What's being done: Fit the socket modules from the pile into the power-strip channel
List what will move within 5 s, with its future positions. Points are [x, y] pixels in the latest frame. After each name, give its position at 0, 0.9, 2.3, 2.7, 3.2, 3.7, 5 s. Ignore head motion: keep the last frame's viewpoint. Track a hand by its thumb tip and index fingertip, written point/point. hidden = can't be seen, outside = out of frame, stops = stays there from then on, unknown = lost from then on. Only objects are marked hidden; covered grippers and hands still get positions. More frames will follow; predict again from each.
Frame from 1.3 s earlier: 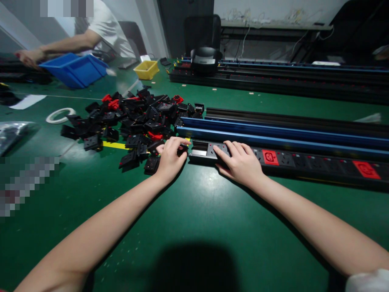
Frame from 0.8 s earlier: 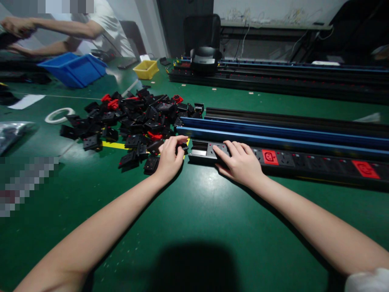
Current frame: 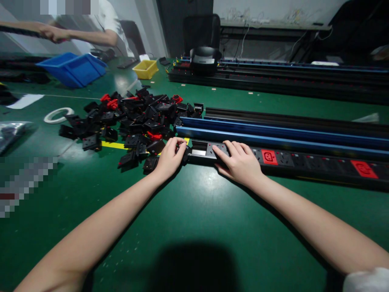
black socket module: [183, 151] [187, 147] [191, 147] [191, 147] [197, 148] [200, 148] [204, 149]
left hand: [185, 144]/[186, 144] [182, 137]/[187, 139] [186, 142]/[188, 135] [186, 142]/[187, 135] [192, 145]/[194, 137] [202, 152]/[191, 157] [199, 161]/[194, 151]

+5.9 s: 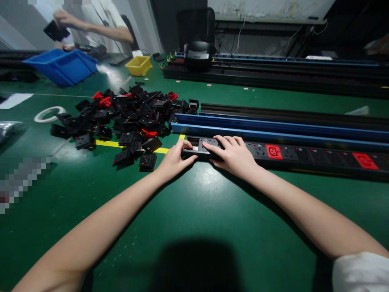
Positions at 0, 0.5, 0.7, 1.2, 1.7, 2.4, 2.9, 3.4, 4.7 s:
black socket module: [205, 144] [207, 144] [208, 143] [212, 144] stops
row of black and red power-strip sockets: [295, 154] [299, 155] [299, 154] [303, 155] [306, 155] stops
left hand: [196, 156]/[191, 150] [196, 159]/[194, 151] [196, 158]/[194, 149] [196, 159]/[192, 148] [195, 158]/[189, 147] [191, 151]/[181, 140] [189, 148]/[177, 139] [190, 153]/[177, 136] [176, 148]/[173, 136]

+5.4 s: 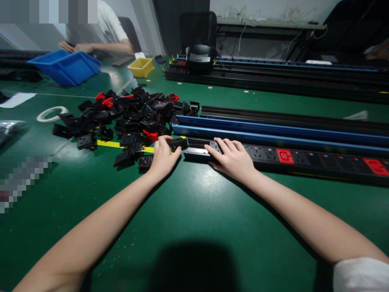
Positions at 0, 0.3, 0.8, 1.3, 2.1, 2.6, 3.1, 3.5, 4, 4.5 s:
black socket module: [177, 144] [175, 143] [177, 145] [183, 145] [188, 146] [200, 147] [202, 147] [203, 148] [203, 148] [207, 148]
left hand: [179, 149]/[172, 141] [176, 142]/[170, 137] [175, 137]/[176, 132] [180, 137]/[181, 137] [185, 140]/[178, 143] [196, 146]/[192, 149] [202, 161]/[198, 142] [202, 160]/[199, 144] [198, 159]/[195, 149] [196, 160]/[202, 152]

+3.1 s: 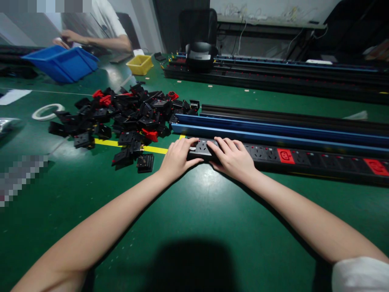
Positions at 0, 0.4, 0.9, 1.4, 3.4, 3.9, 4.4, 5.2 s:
black socket module: [202, 147] [203, 147] [203, 147] [207, 148] [214, 146] stops
pile of black and red socket modules: [128, 120] [128, 120] [128, 120] [128, 120] [135, 122] [139, 124] stops
row of black and red power-strip sockets: [306, 158] [306, 158] [309, 160] [314, 161] [304, 154] stops
left hand: [202, 161]/[198, 141] [202, 159]/[199, 143] [198, 159]/[195, 148] [196, 159]/[202, 152] [86, 112]/[77, 113] unknown

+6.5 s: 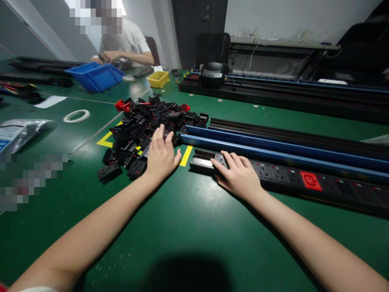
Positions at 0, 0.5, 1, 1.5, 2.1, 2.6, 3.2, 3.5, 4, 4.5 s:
black socket module: hidden hidden hidden [165, 135] [166, 133] [177, 142] [183, 151] [185, 153] [186, 154] [190, 154]
left hand: [179, 151]/[172, 133] [175, 148]/[169, 134] [174, 149]/[168, 133] [168, 142]/[159, 126] [170, 142]/[164, 123] [184, 149]/[176, 135] [193, 156]/[186, 143] [190, 150]/[189, 142] [188, 150]/[189, 148] [188, 149]/[190, 146]

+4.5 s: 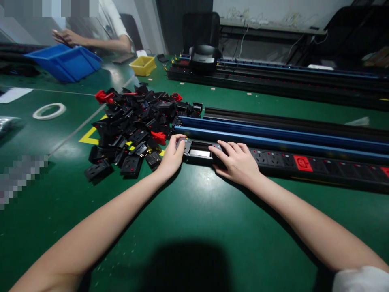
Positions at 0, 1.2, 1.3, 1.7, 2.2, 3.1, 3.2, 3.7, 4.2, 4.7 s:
black socket module: [186, 146] [194, 149] [194, 149] [205, 150] [204, 150] [204, 149] [207, 149] [211, 150] stops
left hand: [184, 141]/[185, 138] [195, 147]/[188, 149] [195, 147]/[187, 151] [199, 148]/[196, 156] [185, 139]/[187, 146] [181, 137]/[181, 143] [181, 137]/[181, 143] [184, 141]/[185, 146] [185, 147]/[184, 149] [186, 148]/[185, 151]
right hand: [216, 164]/[210, 147] [206, 163]/[215, 146] [206, 163]/[215, 146] [207, 162]/[207, 140] [208, 163]/[197, 144] [208, 163]/[197, 150] [207, 163]/[200, 151] [208, 162]/[203, 150] stops

